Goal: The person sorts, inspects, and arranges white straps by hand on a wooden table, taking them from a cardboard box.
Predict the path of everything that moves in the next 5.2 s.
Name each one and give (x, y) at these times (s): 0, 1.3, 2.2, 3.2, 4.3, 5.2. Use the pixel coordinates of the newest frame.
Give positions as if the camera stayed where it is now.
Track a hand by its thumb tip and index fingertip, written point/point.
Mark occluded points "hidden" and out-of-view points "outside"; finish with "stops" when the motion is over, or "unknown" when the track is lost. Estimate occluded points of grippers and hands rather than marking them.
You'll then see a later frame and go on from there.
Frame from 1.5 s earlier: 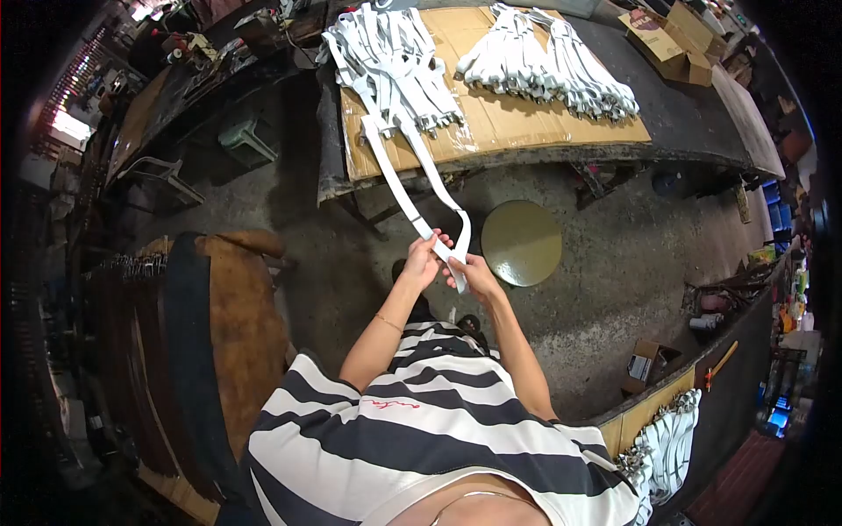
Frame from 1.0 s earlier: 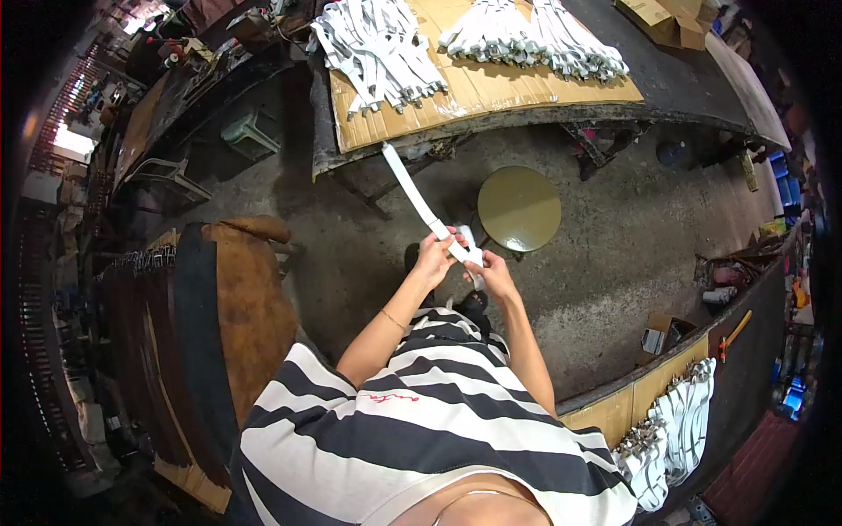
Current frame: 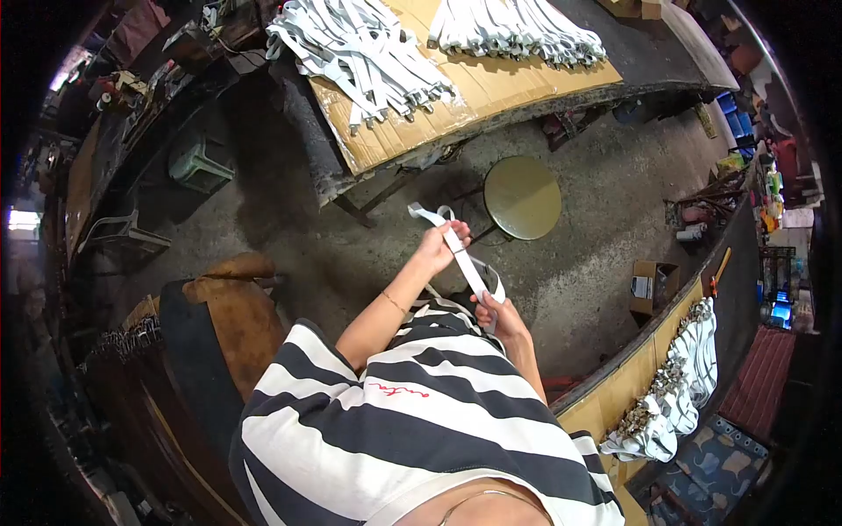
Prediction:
white suspenders with metal clips: (471, 272) (580, 208) (572, 234) (606, 207) (645, 236) (628, 249)
left hand: (448, 222)/(457, 224) (461, 63)/(475, 71) (204, 10)/(211, 4) (455, 89)/(464, 96) (561, 179)/(552, 199) (648, 245)/(643, 256)
right hand: (485, 294)/(475, 300) (619, 253)/(615, 262) (726, 303)/(724, 301) (667, 251)/(667, 262) (659, 239)/(645, 239) (641, 237)/(640, 233)

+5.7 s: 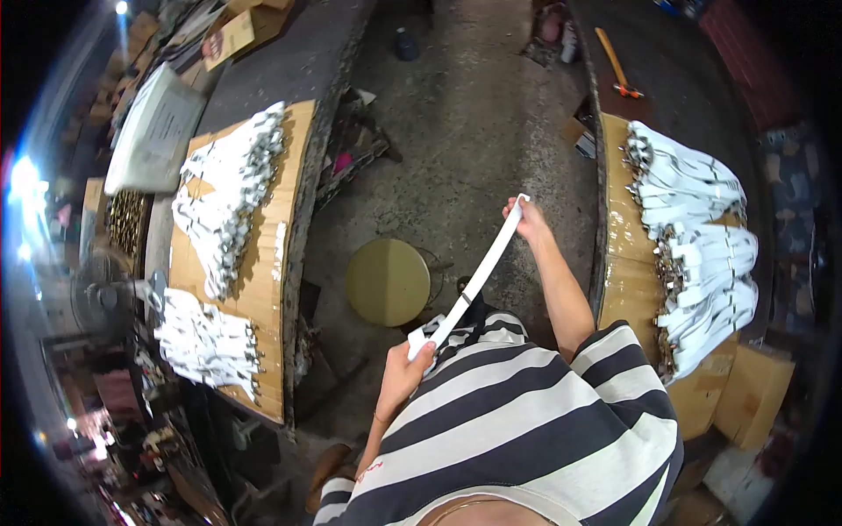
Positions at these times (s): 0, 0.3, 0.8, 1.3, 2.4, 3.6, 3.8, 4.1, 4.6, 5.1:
white suspenders with metal clips: (466, 299) (463, 307) (467, 347) (424, 377) (429, 453) (420, 165) (398, 206) (372, 195) (251, 128) (204, 84)
left hand: (430, 345)/(429, 360) (429, 354)/(422, 370) (393, 401)/(390, 406) (353, 423)/(355, 421) (275, 491)/(265, 480) (478, 229)/(453, 189) (482, 228)/(465, 182) (425, 230)/(415, 201) (263, 139)/(240, 131) (250, 113)/(245, 113)
right hand: (522, 196)/(513, 197) (530, 205)/(521, 208) (604, 222)/(595, 220) (586, 249)/(590, 251) (798, 214)/(795, 211) (439, 164)/(441, 184) (402, 172)/(422, 206) (371, 179)/(372, 201) (225, 93)/(229, 104) (155, 53)/(157, 67)

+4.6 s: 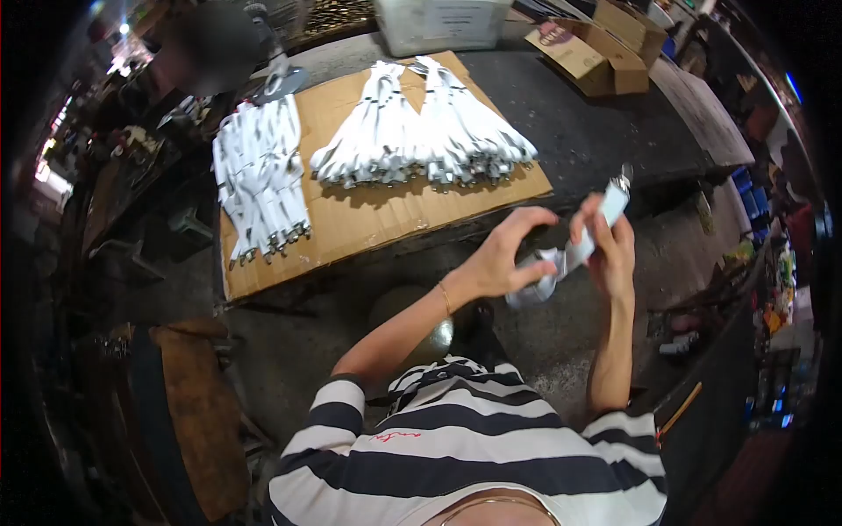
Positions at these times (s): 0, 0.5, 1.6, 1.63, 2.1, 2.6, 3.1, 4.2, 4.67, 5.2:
white suspenders with metal clips: (566, 256) (575, 111) (534, 78) (530, 80) (506, 43) outside (456, 52) (447, 85) (452, 92) hidden
left hand: (555, 272)/(553, 227) (548, 177)/(544, 168) (497, 187)/(496, 172) (497, 191)/(495, 177) (517, 186)/(516, 169) (513, 103)/(516, 99) (494, 118)/(493, 123) (481, 142)/(488, 154) (465, 195)/(461, 209) (475, 296)/(473, 302)
right hand: (601, 214)/(581, 206) (603, 41)/(583, 45) outside outside outside outside (430, 3)/(431, 8) (418, 56)/(427, 58) (456, 48)/(458, 55) (617, 36)/(624, 43)

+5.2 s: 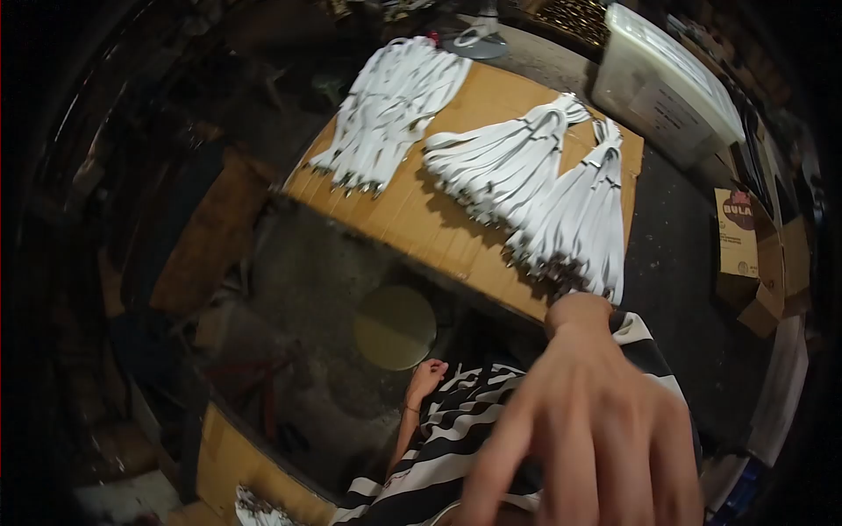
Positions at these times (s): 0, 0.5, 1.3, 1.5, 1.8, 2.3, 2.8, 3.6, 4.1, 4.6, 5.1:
white suspenders with metal clips: hidden hidden hidden hidden hidden (356, 106) (332, 128) (294, 255) (289, 283) (295, 290) (312, 296)
left hand: (445, 364)/(443, 366) (341, 445)/(343, 444) (284, 379)/(288, 382) (253, 321)/(256, 321) (275, 254)/(279, 254) (308, 136)/(312, 146) (338, 122)/(343, 128) (309, 122)/(312, 132) (325, 122)/(330, 131) (330, 131)/(335, 143) (330, 131)/(340, 140)
right hand: (653, 491)/(625, 519) outside (268, 345)/(283, 341) (241, 288)/(253, 285) (317, 149)/(324, 154) (355, 108)/(364, 114) (325, 136)/(327, 142) (287, 298)/(291, 297) (280, 336)/(281, 337) (294, 337)/(291, 341) (297, 356)/(295, 360)

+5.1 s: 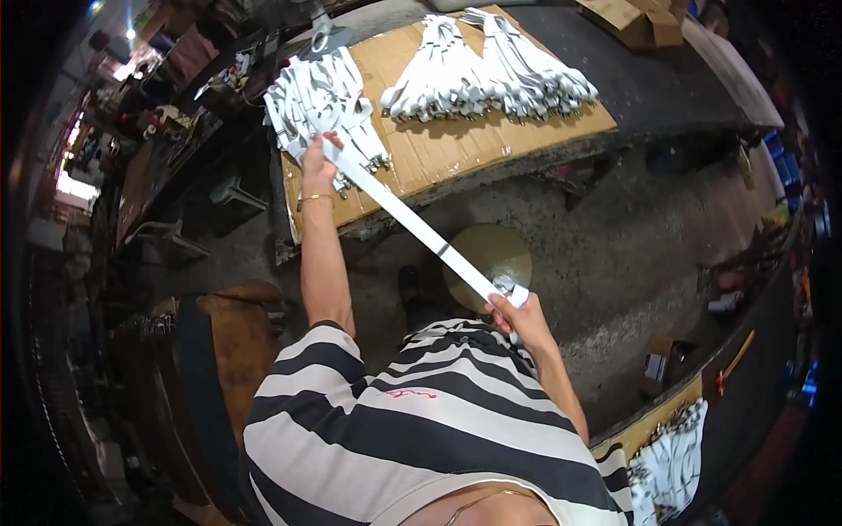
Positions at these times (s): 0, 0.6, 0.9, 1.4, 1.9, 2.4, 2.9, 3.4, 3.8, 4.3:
white suspenders with metal clips: (441, 249) (429, 328) (442, 295) (430, 328) (445, 309) (493, 327) (531, 318) (530, 296) (510, 292) (477, 294)
left hand: (313, 132)/(327, 132) (213, 117)/(215, 115) (208, 91)/(216, 90) (192, 111)/(197, 111) (253, 153)/(259, 155) (381, 282)/(392, 286) (529, 283)/(525, 310) (530, 270)/(537, 272) (486, 237)/(493, 242) (404, 219)/(412, 223)
right hand: (493, 297)/(493, 310) (595, 436)/(600, 433) (609, 429)/(617, 426) (618, 448)/(627, 443) (572, 399)/(579, 401) (558, 321)/(547, 336) (531, 307)/(525, 309) (532, 310)/(532, 317) (522, 313)/(525, 322) (509, 329)/(517, 338)

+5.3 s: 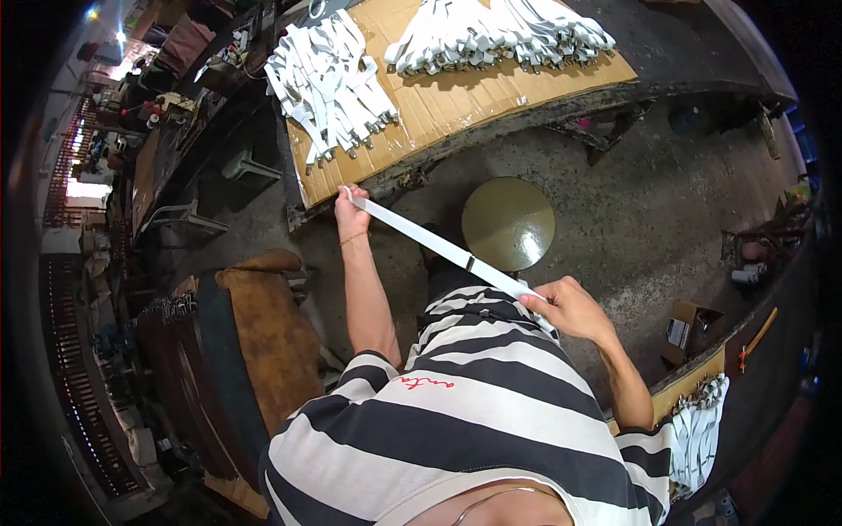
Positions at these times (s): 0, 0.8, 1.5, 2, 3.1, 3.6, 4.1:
white suspenders with metal clips: (467, 262) (472, 229) (474, 225) (459, 225) (441, 248) (431, 254) (434, 248)
left hand: (336, 185)/(348, 185) (313, 152)/(333, 151) (323, 152)/(334, 152) (319, 128)/(333, 125) (219, 61)/(226, 61) (173, 80)/(179, 79) (180, 74)/(187, 74)
right hand: (526, 297)/(542, 312) (532, 269)/(534, 270) (533, 254)/(535, 259) (518, 267)/(526, 272) (616, 413)/(630, 417) (634, 420)/(651, 416) (625, 398)/(640, 402)

